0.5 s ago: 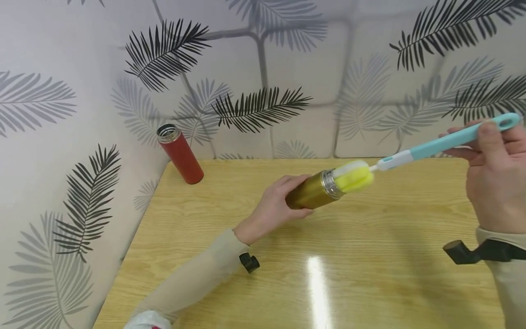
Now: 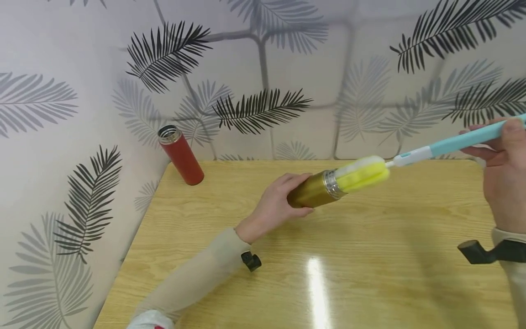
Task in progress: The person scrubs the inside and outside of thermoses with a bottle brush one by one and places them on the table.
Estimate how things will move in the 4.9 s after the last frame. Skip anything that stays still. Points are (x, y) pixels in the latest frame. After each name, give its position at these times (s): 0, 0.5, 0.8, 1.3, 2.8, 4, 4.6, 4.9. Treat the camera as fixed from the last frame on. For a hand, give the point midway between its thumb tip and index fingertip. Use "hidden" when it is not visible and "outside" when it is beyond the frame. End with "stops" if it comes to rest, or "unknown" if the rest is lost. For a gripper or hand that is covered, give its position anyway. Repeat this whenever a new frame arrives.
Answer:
gold thermos: (303, 194) (301, 191) (301, 191) (302, 191) (291, 181) (300, 191) (300, 187) (298, 184)
blue-handled yellow sponge bottle brush: (420, 154) (422, 141) (403, 147) (403, 146) (409, 162) (403, 143) (409, 145) (410, 148)
left hand: (309, 191) (306, 188) (307, 187) (307, 188) (299, 176) (306, 187) (304, 183) (302, 180)
right hand: (480, 124) (480, 123) (460, 126) (453, 130) (459, 138) (454, 127) (463, 131) (463, 132)

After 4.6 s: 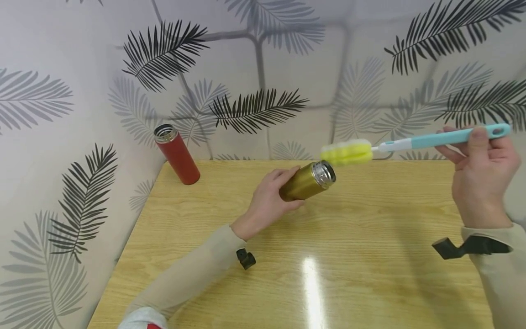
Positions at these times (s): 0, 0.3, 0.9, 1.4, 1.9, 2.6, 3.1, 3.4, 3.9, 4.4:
blue-handled yellow sponge bottle brush: (403, 144) (404, 148) (410, 157) (415, 154) (401, 150) (376, 159) (370, 165) (367, 172) (363, 171) (360, 187)
left hand: (300, 183) (298, 179) (296, 175) (291, 174) (296, 177) (294, 174) (296, 177) (296, 175) (294, 175) (290, 171)
right hand: (454, 131) (455, 132) (461, 136) (472, 139) (456, 146) (421, 166) (397, 178) (386, 187) (380, 186) (381, 196)

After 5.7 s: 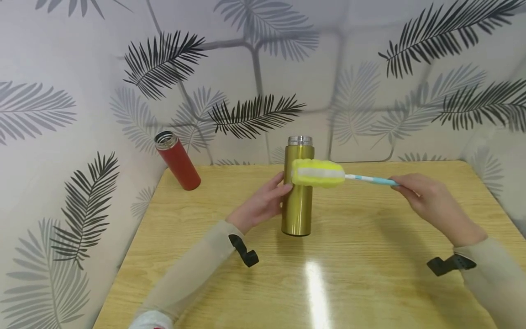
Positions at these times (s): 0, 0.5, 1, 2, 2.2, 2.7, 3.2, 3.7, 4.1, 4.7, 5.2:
gold thermos: (298, 187) (300, 191) (295, 184) (292, 179) (295, 183) (295, 190) (295, 189) (288, 178) (284, 170) (294, 181) (293, 185)
blue-handled yellow sponge bottle brush: (366, 178) (368, 171) (363, 188) (362, 190) (365, 183) (372, 169) (368, 173) (356, 194) (353, 203) (365, 181) (367, 170)
left hand: (292, 175) (296, 179) (290, 175) (283, 168) (285, 171) (292, 180) (290, 180) (282, 170) (274, 165) (287, 174) (291, 176)
right hand: (384, 184) (385, 180) (379, 193) (378, 192) (382, 186) (387, 177) (381, 181) (372, 196) (371, 201) (381, 185) (383, 179)

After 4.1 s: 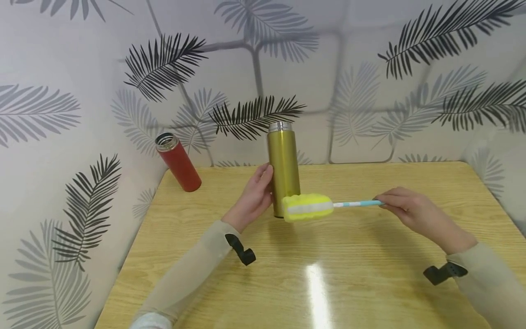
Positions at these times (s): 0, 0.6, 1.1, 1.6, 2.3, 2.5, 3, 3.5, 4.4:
gold thermos: (284, 171) (295, 182) (294, 186) (290, 176) (285, 169) (289, 173) (292, 186) (295, 181) (286, 169)
blue-handled yellow sponge bottle brush: (354, 204) (366, 181) (368, 170) (359, 185) (356, 197) (360, 187) (363, 177) (362, 170) (354, 206)
left hand: (275, 166) (287, 175) (291, 177) (283, 171) (274, 163) (278, 167) (288, 176) (289, 176) (280, 165)
right hand: (372, 201) (382, 185) (384, 180) (374, 192) (373, 199) (376, 192) (379, 183) (377, 179) (375, 202)

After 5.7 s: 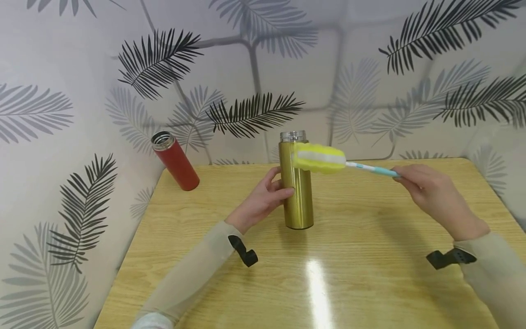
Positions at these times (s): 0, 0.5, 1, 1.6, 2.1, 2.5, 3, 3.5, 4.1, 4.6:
gold thermos: (296, 181) (290, 171) (287, 173) (294, 186) (292, 187) (286, 183) (274, 166) (269, 160) (278, 160) (286, 162)
blue-handled yellow sponge bottle brush: (367, 167) (363, 188) (363, 197) (370, 175) (366, 174) (356, 190) (354, 208) (352, 195) (340, 195) (341, 193)
left hand: (290, 178) (283, 170) (282, 170) (289, 179) (287, 177) (284, 171) (269, 158) (266, 157) (279, 160) (285, 162)
right hand: (385, 177) (380, 190) (380, 193) (387, 178) (382, 180) (371, 190) (374, 201) (375, 196) (366, 197) (367, 193)

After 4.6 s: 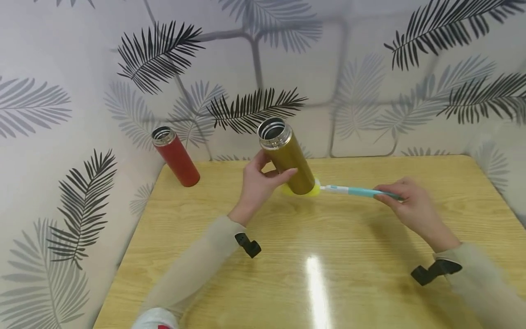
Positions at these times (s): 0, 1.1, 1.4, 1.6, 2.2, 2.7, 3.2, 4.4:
gold thermos: (288, 159) (254, 153) (227, 156) (216, 157) (208, 157) stops
blue-handled yellow sponge bottle brush: (343, 190) (344, 198) (361, 198) (368, 202) (371, 204) (370, 206) (386, 205) hidden
left hand: (288, 158) (256, 151) (231, 153) (222, 154) (213, 154) (210, 155) (225, 181) unknown
right hand: (369, 191) (369, 199) (386, 202) (393, 205) (396, 208) (395, 210) (411, 211) unknown

